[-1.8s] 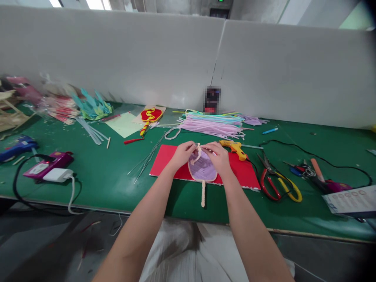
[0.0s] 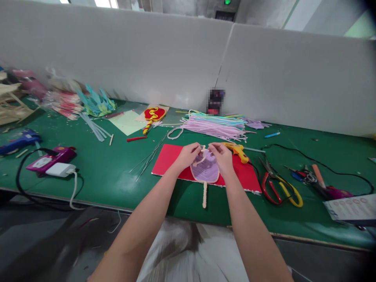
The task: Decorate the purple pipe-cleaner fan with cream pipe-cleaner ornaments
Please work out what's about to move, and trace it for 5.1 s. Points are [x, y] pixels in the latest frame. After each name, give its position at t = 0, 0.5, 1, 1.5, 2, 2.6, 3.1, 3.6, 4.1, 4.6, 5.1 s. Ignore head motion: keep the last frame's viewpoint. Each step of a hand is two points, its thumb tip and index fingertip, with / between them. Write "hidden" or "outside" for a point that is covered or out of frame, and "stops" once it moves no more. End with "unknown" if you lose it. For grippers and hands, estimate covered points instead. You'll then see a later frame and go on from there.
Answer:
cream pipe-cleaner ornament with flower-shaped ends: [203, 157] [204, 158] [205, 151] [204, 149] [203, 150] [204, 155] [203, 154] [205, 156] [204, 153] stops
left hand: [202, 147]/[201, 155] [201, 146]/[202, 153] [205, 149]/[205, 149] [203, 147]/[204, 149] [203, 147]/[203, 146] [203, 147]/[202, 146] [202, 145]/[202, 145] [202, 146]/[201, 146] [202, 146]/[201, 147] [201, 147]/[202, 150] [199, 145]/[201, 151]
right hand: [210, 146]/[209, 145] [207, 148]/[207, 149] [211, 145]/[209, 146] [209, 145]/[207, 147] [208, 147]/[205, 148] stops

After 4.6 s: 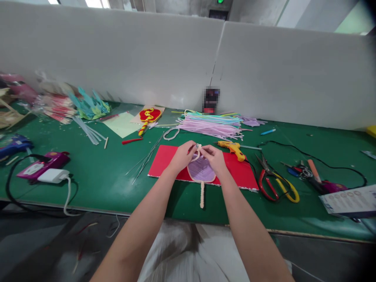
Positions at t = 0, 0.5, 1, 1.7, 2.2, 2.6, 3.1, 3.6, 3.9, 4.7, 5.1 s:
cream pipe-cleaner ornament with flower-shaped ends: [198, 155] [198, 154] [199, 156] [200, 156] [201, 155] [202, 157] [201, 156] [210, 147] [207, 145] [203, 143] [202, 144]
left hand: [197, 147]/[198, 150] [195, 145]/[197, 151] [198, 148]/[198, 152] [199, 147]/[199, 151] [200, 148]/[200, 150] [200, 147]/[200, 150] [200, 146]/[200, 149] [201, 148]/[201, 146] [199, 149]/[198, 145] [195, 144]/[193, 137] [189, 139]/[193, 137]
right hand: [200, 150]/[200, 150] [200, 149]/[202, 150] [201, 150]/[202, 151] [202, 148]/[203, 149] [203, 146]/[205, 147] [203, 146]/[205, 147] [203, 148]/[206, 145] [217, 142]/[222, 142] [212, 143]/[217, 139] [213, 141]/[209, 138] [204, 146]/[205, 145]

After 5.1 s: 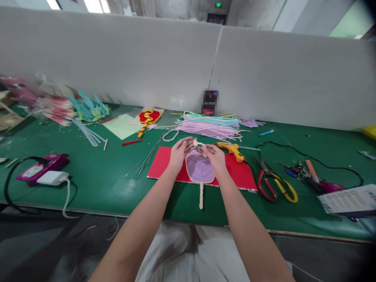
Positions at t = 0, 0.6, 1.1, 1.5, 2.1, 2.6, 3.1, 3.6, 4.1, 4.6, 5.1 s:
cream pipe-cleaner ornament with flower-shaped ends: [201, 145] [197, 142] [206, 142] [209, 143] [209, 143] [209, 145] [207, 144] [208, 146] [208, 146] [210, 149] [204, 157]
left hand: [188, 141]/[192, 138] [192, 141]/[191, 141] [193, 142]/[196, 143] [197, 147]/[198, 148] [199, 147]/[198, 147] [196, 145]/[196, 149] [198, 147]/[196, 149] stops

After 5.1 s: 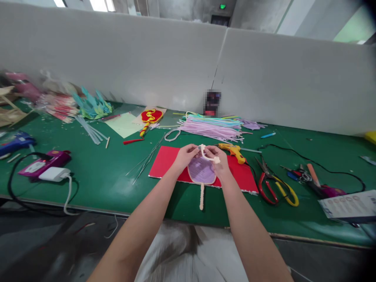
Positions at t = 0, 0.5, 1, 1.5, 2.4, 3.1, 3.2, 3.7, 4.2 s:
cream pipe-cleaner ornament with flower-shaped ends: [206, 157] [199, 159] [199, 158] [197, 158] [196, 162] [197, 158] stops

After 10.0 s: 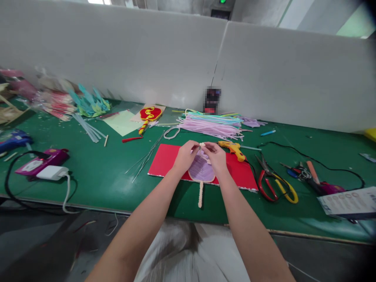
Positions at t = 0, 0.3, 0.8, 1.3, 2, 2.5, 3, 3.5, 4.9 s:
cream pipe-cleaner ornament with flower-shaped ends: [203, 150] [202, 146] [205, 139] [216, 133] [211, 137] [208, 137] [207, 141] stops
left hand: [198, 149]/[201, 148] [199, 147]/[202, 146] [200, 143]/[204, 139] [206, 132]/[213, 131] [205, 136]/[209, 140] [201, 143]/[204, 143] [204, 143]/[205, 145] [203, 140]/[205, 144] [204, 137]/[207, 139]
right hand: [203, 147]/[205, 144] [203, 147]/[207, 143] [205, 146]/[208, 138] [219, 139]/[218, 135] [212, 150]/[209, 145] [209, 153]/[205, 148] [211, 153]/[209, 142] [212, 152]/[208, 144] [209, 144]/[209, 143]

